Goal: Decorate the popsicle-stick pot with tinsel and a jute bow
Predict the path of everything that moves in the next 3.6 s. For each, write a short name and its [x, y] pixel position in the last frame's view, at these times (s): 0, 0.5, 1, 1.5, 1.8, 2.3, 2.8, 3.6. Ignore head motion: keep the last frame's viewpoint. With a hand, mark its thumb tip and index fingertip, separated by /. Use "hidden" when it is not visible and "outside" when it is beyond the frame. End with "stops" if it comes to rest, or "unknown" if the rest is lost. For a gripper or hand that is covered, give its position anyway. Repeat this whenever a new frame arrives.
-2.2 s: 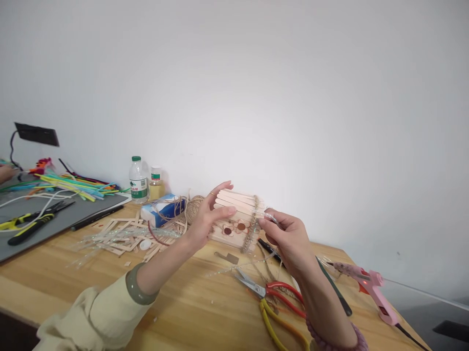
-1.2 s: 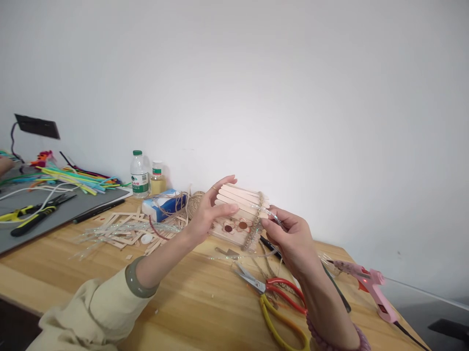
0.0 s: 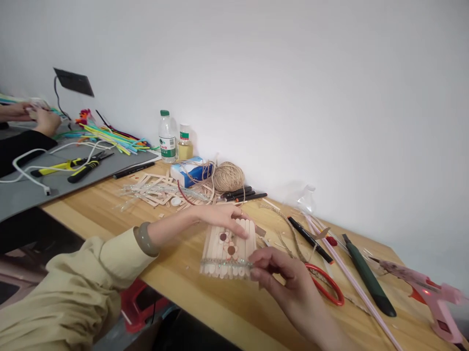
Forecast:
popsicle-stick pot: [229, 249] [247, 241] [243, 237] [246, 230] [246, 230] [246, 226] [240, 219] [239, 216]
iridescent tinsel strand: [229, 263] [250, 257] [245, 260] [246, 254] [245, 253] [242, 244] [235, 236] [235, 233]
left hand: [249, 239]/[259, 230] [241, 266]/[249, 259] [224, 270]/[244, 284] [237, 262]/[260, 266] [236, 256]/[262, 256] [220, 243]/[235, 243] [212, 240]/[230, 232] [215, 236]/[236, 229]
right hand: [252, 263]/[252, 271] [257, 260]/[258, 264] [255, 265]/[260, 274] [253, 267]/[255, 272] [252, 267]/[253, 271] [254, 250]/[256, 255] [246, 244]/[251, 252] [243, 242]/[246, 248]

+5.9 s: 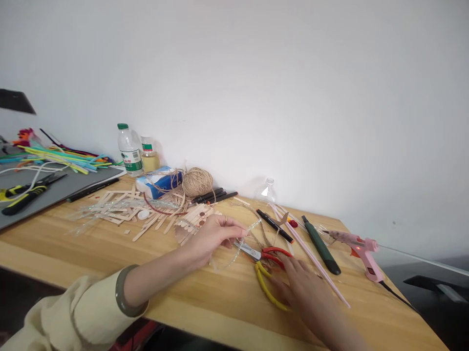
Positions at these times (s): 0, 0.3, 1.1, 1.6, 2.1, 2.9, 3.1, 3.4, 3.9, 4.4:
iridescent tinsel strand: hidden hidden hidden hidden [188, 228] [188, 228] [188, 228] [188, 228] [188, 228] [189, 217]
iridescent tinsel strand: [238, 252] [238, 252] [236, 250] [237, 255] [224, 277] [221, 288] [167, 256] [154, 269] hidden hidden
scissors with red and yellow handles: [262, 257] [262, 258] [276, 261] [273, 260] [271, 271] [283, 258] [279, 256] stops
left hand: [249, 233]/[248, 236] [248, 229]/[247, 235] [251, 224]/[249, 230] [256, 234]/[251, 237] [250, 252]/[249, 254] [219, 289]/[221, 284] [156, 220]/[163, 221] [155, 227]/[160, 229] unknown
right hand: [276, 271]/[275, 256] [282, 281]/[275, 257] [269, 272]/[271, 278] [265, 271]/[269, 277] [268, 282]/[283, 295] [284, 272]/[288, 266] [285, 254]/[290, 262] [240, 217]/[232, 213] [220, 217]/[220, 211] [246, 195]/[243, 197]

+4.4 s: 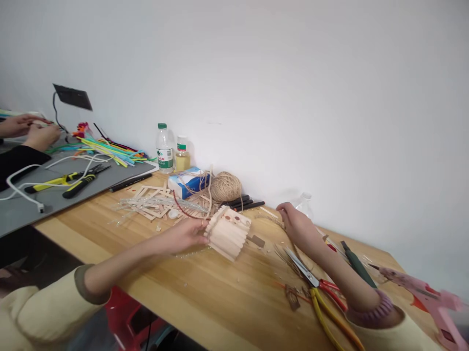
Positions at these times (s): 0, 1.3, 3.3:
popsicle-stick pot: [228, 233] [260, 252] [296, 249]
iridescent tinsel strand: [215, 223] hidden [285, 252]
pink hot glue gun: [431, 297] [431, 297] [464, 315]
left hand: [212, 243]/[216, 241] [271, 295]/[276, 277] [308, 260]/[306, 254]
right hand: [282, 211]/[277, 212] [283, 299]/[277, 304] [413, 302]/[388, 287]

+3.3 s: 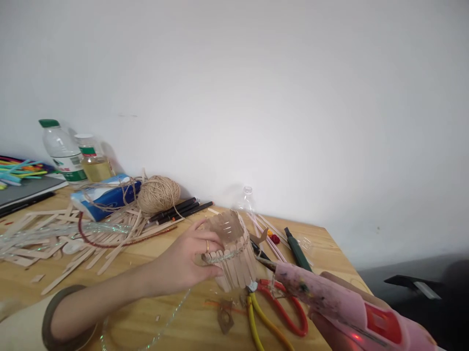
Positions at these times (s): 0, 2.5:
popsicle-stick pot: [230, 252] [227, 263]
iridescent tinsel strand: [226, 254] [219, 275]
pink hot glue gun: [348, 310] [269, 257]
left hand: [224, 271]/[225, 264] [214, 277]/[214, 278]
right hand: [312, 301]/[297, 284] [298, 268]/[279, 290]

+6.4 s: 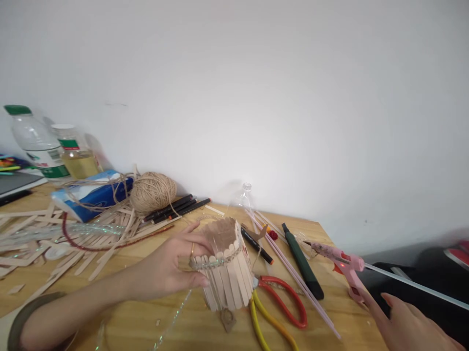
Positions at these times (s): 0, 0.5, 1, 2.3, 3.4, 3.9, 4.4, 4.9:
popsicle-stick pot: [226, 263] [214, 258] [209, 248] [191, 252] stops
iridescent tinsel strand: [217, 262] [215, 289] [208, 276] [200, 239] stops
left hand: [212, 277]/[213, 275] [206, 284]/[215, 288] [196, 272]/[211, 275] [201, 250]/[205, 243] [198, 238]/[199, 246] [197, 238]/[198, 246] [199, 239]/[199, 246] [199, 242]/[199, 247]

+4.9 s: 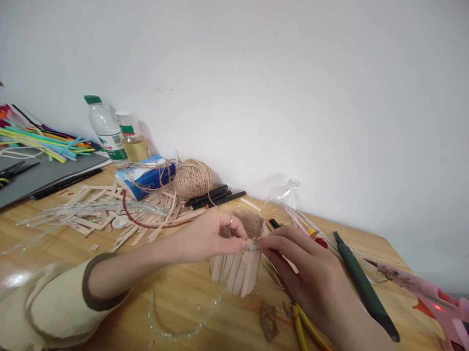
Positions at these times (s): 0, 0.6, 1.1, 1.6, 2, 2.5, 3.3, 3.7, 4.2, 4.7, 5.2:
popsicle-stick pot: [237, 255] [247, 261] [248, 261] [246, 258] [251, 268] [255, 286] [253, 291] [256, 295] [253, 296] [250, 290] [259, 282]
iridescent tinsel strand: [251, 246] [258, 243] [257, 245] [257, 250] [256, 252] [260, 262] [259, 267] [260, 270] [257, 271] [257, 267] [264, 252]
left hand: [247, 245]/[246, 249] [247, 240]/[245, 245] [247, 242]/[245, 248] [246, 246]/[247, 253] [246, 247]/[243, 255] [249, 256]/[248, 261] [251, 262]/[251, 266] [250, 264]/[251, 266] [253, 265]/[251, 268] [258, 267]/[245, 266] [253, 246]/[246, 250]
right hand: [270, 247]/[256, 250] [275, 240]/[272, 250] [274, 243]/[272, 252] [273, 246]/[274, 258] [271, 246]/[277, 243] [274, 257]/[265, 250] [276, 260]/[267, 262] [277, 266]/[264, 266] [261, 265]/[266, 279] [258, 262]/[269, 276] [282, 251]/[262, 242]

